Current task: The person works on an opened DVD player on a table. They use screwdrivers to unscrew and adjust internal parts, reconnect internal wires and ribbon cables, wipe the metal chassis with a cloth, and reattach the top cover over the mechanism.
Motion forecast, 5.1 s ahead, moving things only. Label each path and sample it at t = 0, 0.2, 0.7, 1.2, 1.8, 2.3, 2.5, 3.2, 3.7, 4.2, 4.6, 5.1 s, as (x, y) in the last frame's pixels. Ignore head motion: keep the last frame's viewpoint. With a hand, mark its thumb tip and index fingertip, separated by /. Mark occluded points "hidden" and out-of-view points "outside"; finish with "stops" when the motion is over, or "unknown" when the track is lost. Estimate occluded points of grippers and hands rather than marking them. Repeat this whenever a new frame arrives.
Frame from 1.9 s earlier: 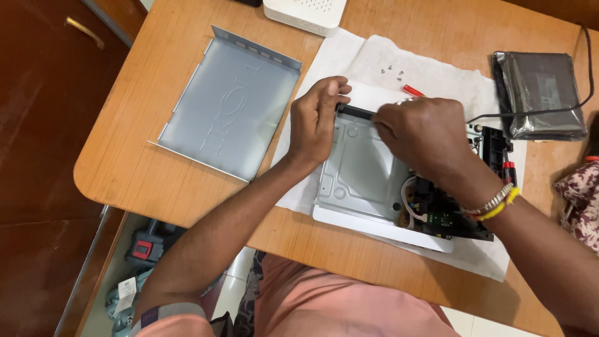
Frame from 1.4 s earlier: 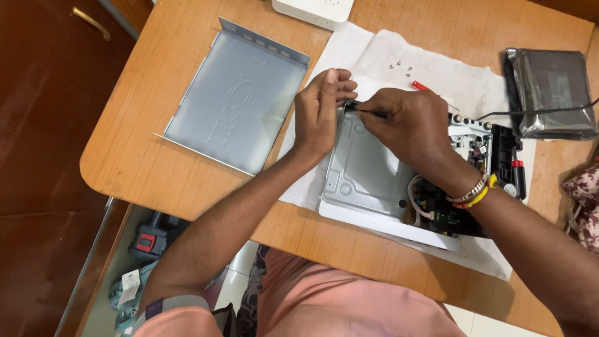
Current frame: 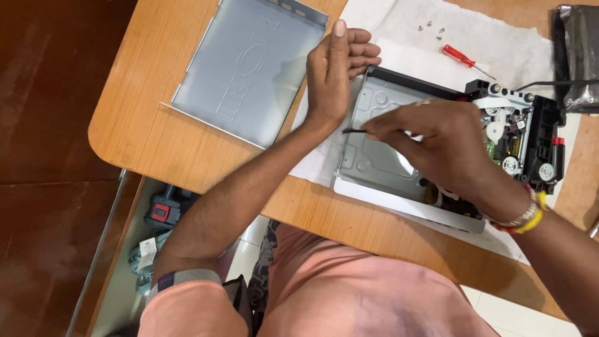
small black cleaning brush: (360, 131) (356, 163) (371, 100) (386, 178) (358, 158) (370, 128) (368, 138) (353, 154) (408, 128) (506, 160) outside (584, 211)
black DVD drive mechanism: (510, 150) (510, 150) (510, 150) (510, 150) (510, 150) (510, 150) (510, 150) (510, 150) (510, 150) (510, 150) (554, 148) (546, 155)
left hand: (335, 28)/(368, 39) (335, 29)/(369, 38) (334, 29)/(367, 39) (336, 30)/(367, 39) (335, 30)/(367, 41) (335, 31)/(367, 43) (334, 30)/(367, 43) (332, 32)/(365, 44) (349, 35)/(375, 42) (394, 41)/(408, 36) (488, 147)/(477, 148) (496, 147)/(466, 159)
right hand: (374, 136)/(369, 131) (371, 161)/(366, 155) (387, 110)/(386, 102) (386, 172)/(381, 164) (369, 156)/(363, 151) (384, 135)/(381, 129) (385, 132)/(385, 131) (367, 144)/(367, 144) (412, 136)/(415, 130) (448, 152)/(454, 150) outside (587, 219)/(598, 224)

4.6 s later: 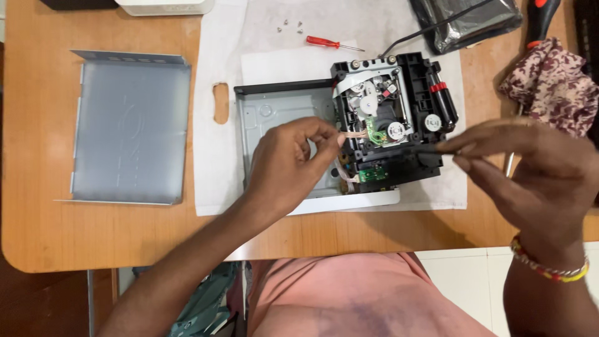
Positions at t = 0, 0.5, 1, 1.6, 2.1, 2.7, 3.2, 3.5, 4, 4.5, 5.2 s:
small black cleaning brush: (432, 152) (434, 167) (465, 135) (464, 159) (450, 149) hidden hidden hidden hidden hidden hidden
black DVD drive mechanism: (386, 122) (386, 125) (378, 131) (381, 131) (383, 135) (382, 137) (390, 138) (396, 139) (381, 130) (336, 134) (291, 134)
left hand: (336, 141)/(333, 143) (350, 134)/(337, 152) (345, 128)/(342, 134) (353, 118)/(340, 136) (353, 124)/(335, 141) (346, 127)/(333, 143) (341, 135)/(332, 149) (342, 136)/(335, 151) (317, 127)/(317, 130) (349, 85)/(297, 131) (270, 86)/(250, 126)
right hand: (458, 155)/(467, 149) (441, 173)/(447, 176) (489, 143)/(495, 131) (489, 149)/(482, 142) (455, 134)/(453, 120) (439, 132)/(436, 110) (443, 118)/(432, 119) (445, 118)/(441, 111) (409, 112)/(412, 106) (334, 125)/(357, 123) (319, 133)/(317, 103)

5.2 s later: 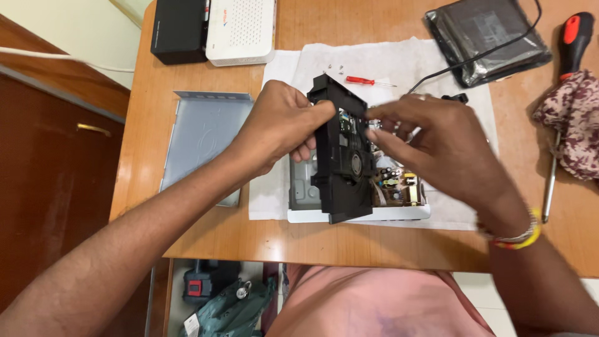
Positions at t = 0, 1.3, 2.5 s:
black DVD drive mechanism: (343, 150) (324, 155) (323, 160)
left hand: (329, 107)/(311, 138) (286, 124)/(281, 144) (292, 145)/(285, 152)
right hand: (367, 143)/(366, 121) (353, 177)/(348, 150) (354, 181)/(347, 154)

